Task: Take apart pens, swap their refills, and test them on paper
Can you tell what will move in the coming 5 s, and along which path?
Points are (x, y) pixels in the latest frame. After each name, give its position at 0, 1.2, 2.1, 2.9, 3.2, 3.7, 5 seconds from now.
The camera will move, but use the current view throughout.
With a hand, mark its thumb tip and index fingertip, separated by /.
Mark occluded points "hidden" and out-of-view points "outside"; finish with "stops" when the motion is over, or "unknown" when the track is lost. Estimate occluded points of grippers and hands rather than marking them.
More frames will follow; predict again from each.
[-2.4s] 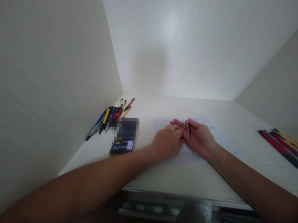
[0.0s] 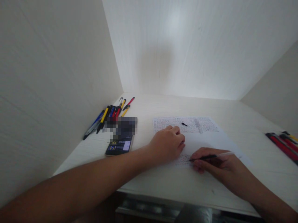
black ink refill: (210, 157) (210, 158) (210, 158) (209, 158) (221, 155) (234, 143) (223, 133)
left hand: (184, 144)/(180, 144) (191, 154)/(184, 143) (191, 154)/(184, 142) (191, 154)/(184, 142) (191, 154)/(184, 141) (190, 160)/(186, 145) (191, 160)/(187, 146)
right hand: (194, 162)/(191, 162) (195, 163)/(193, 165) (194, 163)/(193, 165) (195, 163)/(193, 165) (202, 156)/(201, 157) (216, 144)/(215, 146) (210, 137)/(210, 138)

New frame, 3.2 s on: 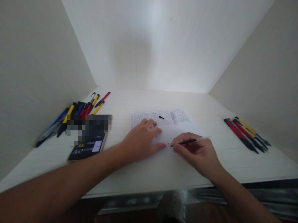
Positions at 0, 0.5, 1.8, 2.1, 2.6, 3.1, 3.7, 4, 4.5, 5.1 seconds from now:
black ink refill: (188, 142) (199, 130) (192, 123) stops
left hand: (165, 145)/(161, 133) (165, 150)/(162, 137) (165, 151)/(163, 138) (165, 151)/(162, 139) (165, 151)/(162, 137) (165, 151)/(162, 139) (165, 151)/(163, 140) (165, 150)/(163, 138) (165, 150)/(162, 140) (165, 150)/(162, 141)
right hand: (173, 146)/(173, 146) (185, 133)/(186, 135) (183, 127)/(183, 128) stops

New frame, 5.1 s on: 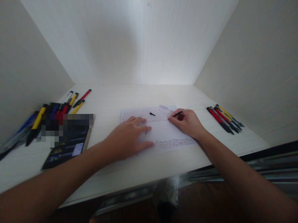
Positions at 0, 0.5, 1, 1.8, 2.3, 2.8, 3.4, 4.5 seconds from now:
black ink refill: (179, 113) (178, 114) (181, 112) (155, 135) (157, 133) (167, 132) (165, 122) (170, 109)
translucent pen grip section: hidden hidden hidden hidden hidden hidden (144, 118) (154, 121)
left hand: (152, 143)/(150, 135) (152, 143)/(150, 134) (146, 132)/(144, 132) (146, 128)/(145, 130) (150, 128)/(149, 129) (154, 132)/(151, 130) (152, 118)/(144, 121) (152, 124)/(154, 124)
right hand: (170, 119)/(170, 120) (170, 119)/(170, 120) (171, 117)/(172, 117) (155, 129)/(146, 127) (154, 128)/(149, 127) (151, 129)/(153, 125) (149, 121)/(151, 114) (162, 110)/(159, 115)

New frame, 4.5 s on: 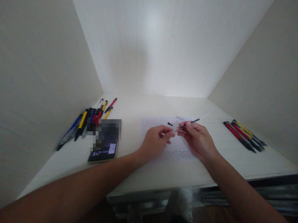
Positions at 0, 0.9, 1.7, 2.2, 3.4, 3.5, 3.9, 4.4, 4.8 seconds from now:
black ink refill: (193, 122) (184, 125) (179, 133) (177, 133) (153, 125) (153, 125) (156, 122) stops
translucent pen grip section: (175, 131) (177, 134) (177, 136) (176, 135) hidden hidden hidden (154, 128) (154, 128)
left hand: (173, 133)/(175, 134) (182, 139)/(179, 139) (180, 143)/(178, 135) (179, 139)/(178, 136) (159, 121)/(161, 125) (159, 121)/(160, 125) (162, 128)/(161, 125) (163, 124)/(163, 125) (163, 125)/(163, 127)
right hand: (185, 122)/(181, 126) (178, 128)/(174, 125) (179, 128)/(181, 115) (177, 129)/(178, 116) (174, 124)/(170, 127) (173, 125)/(170, 129) (170, 129)/(166, 130) (170, 125)/(171, 122) (170, 125)/(171, 122)

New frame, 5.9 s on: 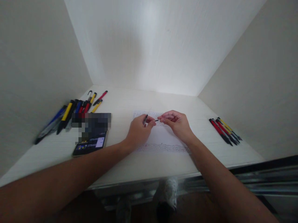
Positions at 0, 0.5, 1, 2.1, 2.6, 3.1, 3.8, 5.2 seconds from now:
right hand: (160, 120)/(162, 117) (159, 120)/(160, 118) (158, 121)/(161, 117) (168, 113)/(168, 111) (170, 118)/(166, 115) unknown

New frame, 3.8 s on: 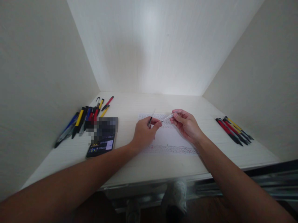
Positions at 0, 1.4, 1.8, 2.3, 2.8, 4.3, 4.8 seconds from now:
black ink refill: (151, 120) (154, 124) (161, 125) (160, 114) (159, 115) (159, 118) (160, 118)
translucent pen grip section: (149, 125) (151, 127) (154, 127) (152, 114) (154, 115) (154, 116) (156, 117)
left hand: (161, 122)/(160, 125) (160, 122)/(161, 125) (158, 122)/(163, 123) (155, 113)/(153, 112) (153, 110)/(152, 116) (153, 113)/(151, 115) (154, 113)/(153, 114)
right hand: (173, 114)/(174, 113) (177, 115)/(177, 115) (171, 120)/(170, 119) (174, 115)/(174, 114) (169, 119)/(169, 116) (164, 123)/(164, 119) (166, 122)/(163, 122)

